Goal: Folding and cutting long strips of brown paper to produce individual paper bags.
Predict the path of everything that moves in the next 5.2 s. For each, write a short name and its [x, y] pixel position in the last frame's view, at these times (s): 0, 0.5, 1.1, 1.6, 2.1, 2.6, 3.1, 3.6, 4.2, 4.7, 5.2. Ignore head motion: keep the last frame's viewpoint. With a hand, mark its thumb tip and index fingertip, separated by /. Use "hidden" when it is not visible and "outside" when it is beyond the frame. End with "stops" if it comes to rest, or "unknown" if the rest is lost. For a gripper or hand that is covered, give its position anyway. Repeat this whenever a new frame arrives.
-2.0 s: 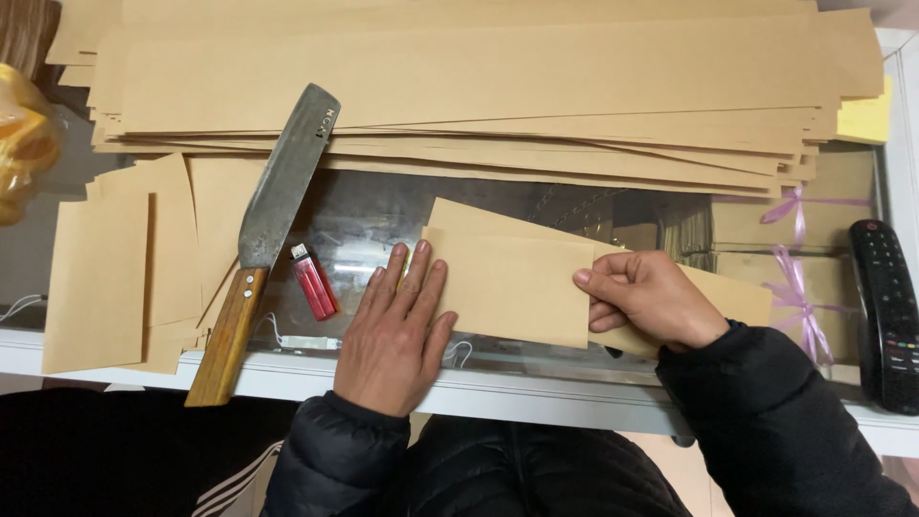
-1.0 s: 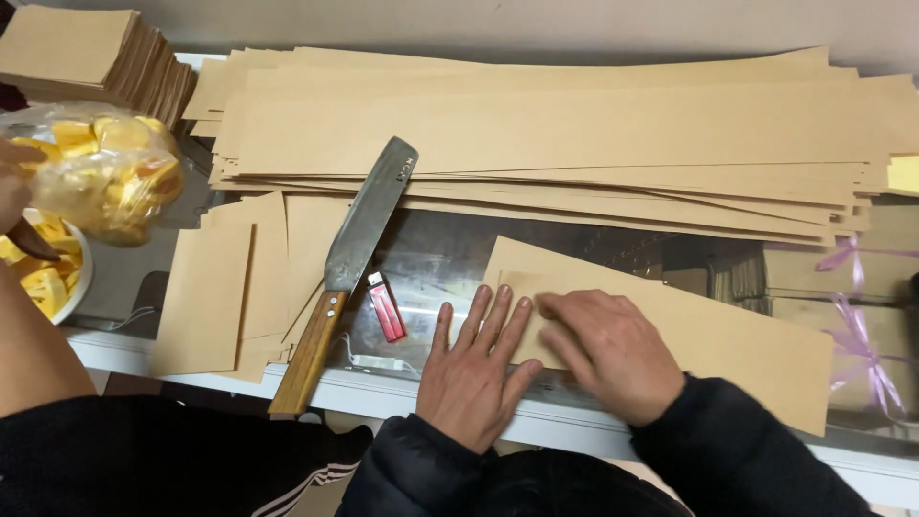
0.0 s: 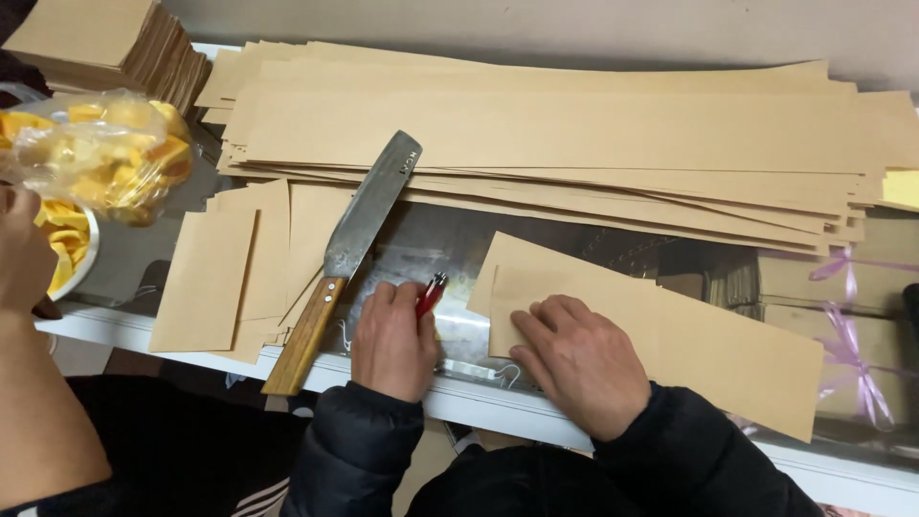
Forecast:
large knife with wooden handle: [347, 251] [347, 251] [347, 251] [347, 251] [347, 251] [347, 251] [347, 251] [338, 255] [449, 301] [442, 307] [437, 310]
red lighter: [428, 299] [486, 284] [495, 267] [475, 350] [450, 320] [465, 346] stops
folded brown paper piece: [577, 316] [577, 316] [577, 316] [577, 316] [567, 313] [543, 334] [587, 327] [642, 292] [684, 291] [679, 300] [674, 303]
left hand: [422, 318]/[420, 295] [484, 293]/[485, 292] [489, 282]/[485, 282] [477, 369]/[476, 337] [446, 334]/[408, 280] [480, 327]/[439, 265] [448, 300]/[432, 267] [339, 307]/[304, 261] [426, 346]/[403, 304] [423, 352]/[399, 310] [417, 355]/[389, 314]
right hand: [513, 348]/[519, 321] [509, 359]/[517, 328] [508, 358]/[518, 327] [524, 341]/[525, 301] [560, 340]/[576, 259] [579, 321]/[578, 323] [602, 346]/[589, 348] [657, 302]/[636, 319] [701, 306]/[680, 322] [694, 313]/[676, 331] [691, 315]/[669, 328]

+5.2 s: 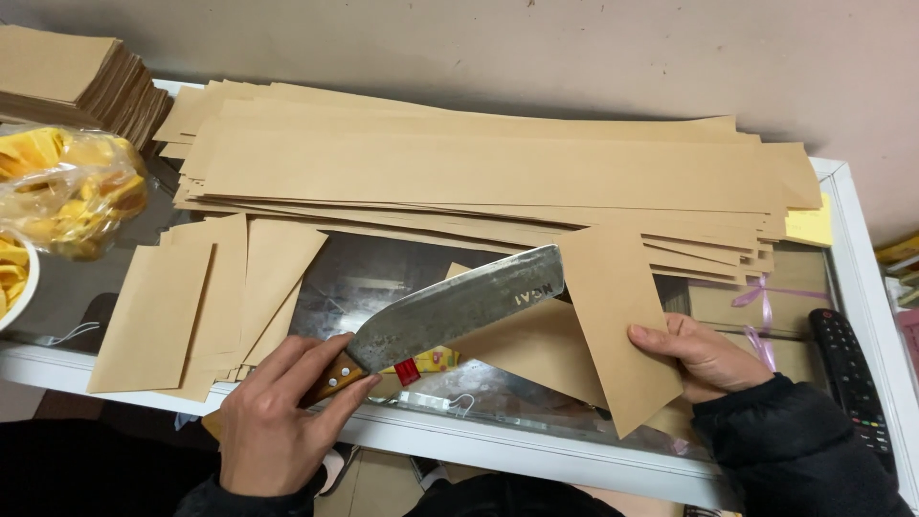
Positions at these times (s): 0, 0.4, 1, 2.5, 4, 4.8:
large knife with wooden handle: [393, 335] [390, 338] [384, 339] [458, 336] [474, 343] [448, 355]
folded brown paper piece: [619, 325] [613, 325] [608, 326] [567, 351] [566, 361] [593, 367]
left hand: [373, 379]/[346, 339] [368, 382]/[343, 341] [361, 385]/[336, 344] [443, 376]/[417, 333] [460, 379]/[432, 338] [427, 393]/[402, 354]
right hand: [634, 335]/[615, 348] [627, 336]/[615, 353] [624, 337]/[610, 350] [582, 368]/[567, 370] [585, 379]/[570, 376] [611, 382]/[601, 380]

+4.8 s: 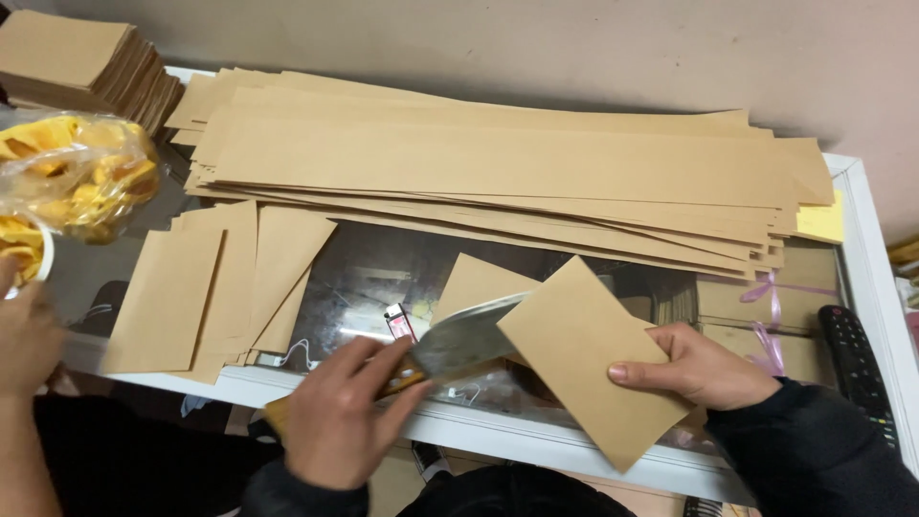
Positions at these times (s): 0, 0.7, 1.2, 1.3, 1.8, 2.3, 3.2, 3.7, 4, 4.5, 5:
large knife with wooden handle: [452, 346] [426, 342] [480, 336] [468, 338] [348, 269] [334, 267] [349, 271] stops
folded brown paper piece: [597, 362] [606, 375] [582, 395] [583, 394] [587, 317] [465, 295] [209, 288] stops
brown paper strip: [488, 284] [488, 284] [488, 284] [488, 284] [488, 284] [488, 284] [488, 284] [572, 307] [603, 335] [595, 356] [469, 242]
left hand: [431, 384]/[406, 344] [403, 381]/[379, 336] [465, 376]/[439, 328] [450, 376]/[428, 328] [343, 325]/[314, 281] [393, 342]/[356, 269] [361, 360]/[347, 330] [436, 363]/[430, 344] [459, 362]/[452, 326] [474, 343]/[481, 332] [377, 297]/[380, 293]
right hand: [615, 377]/[606, 375] [623, 389]/[611, 389] [598, 405]/[590, 411] [600, 403]/[584, 405] [599, 324]/[589, 343] [468, 308]/[442, 315] [553, 336]/[587, 277] [560, 340]/[585, 282] [573, 327]/[583, 308] [559, 316]/[551, 315] [606, 331]/[612, 344]

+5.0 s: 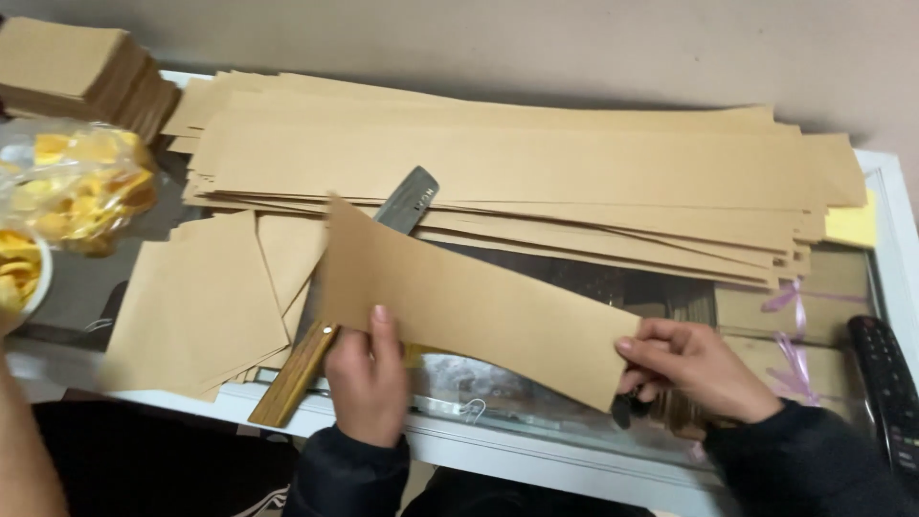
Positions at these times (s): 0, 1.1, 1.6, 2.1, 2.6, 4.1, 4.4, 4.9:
red lighter: [386, 343] [386, 343] [386, 343] [386, 343] [386, 343] [386, 343] [386, 343] [406, 353]
brown paper strip: [467, 306] [533, 351] [530, 355] [530, 359] [529, 362] [560, 360] stops
left hand: [379, 316]/[382, 310] [520, 388]/[510, 328] [464, 384]/[465, 329] [467, 384]/[468, 330] [466, 383]/[468, 330] [516, 390]/[503, 330] [494, 387]/[486, 328] [437, 363]/[404, 327]
right hand: [621, 346]/[627, 359] [591, 358]/[599, 372] [595, 359]/[604, 374] [596, 360]/[603, 373] [597, 360]/[604, 374] [595, 341]/[605, 318] [514, 360]/[514, 325] [505, 379]/[505, 353]

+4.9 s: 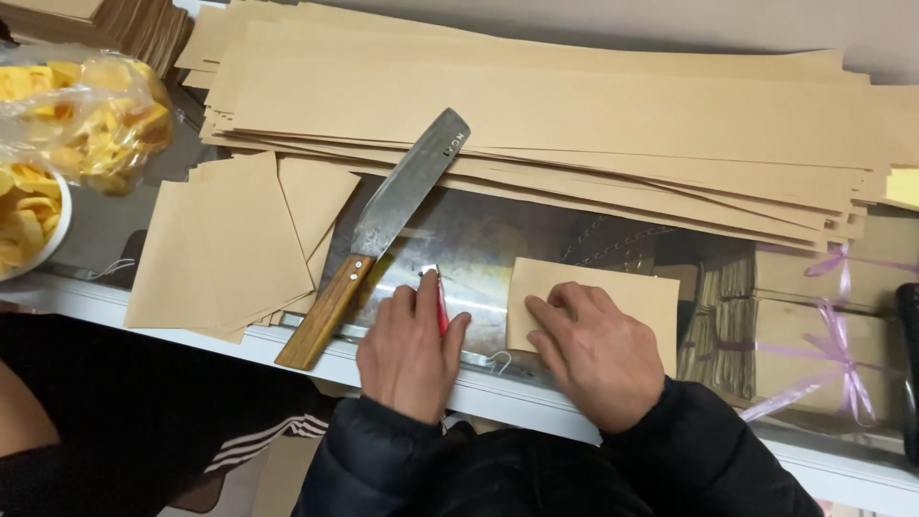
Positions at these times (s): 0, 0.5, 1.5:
red lighter: [437, 300] [490, 291] [506, 276]
left hand: [464, 314]/[430, 276] [503, 305]/[504, 281] [507, 282]/[504, 280]

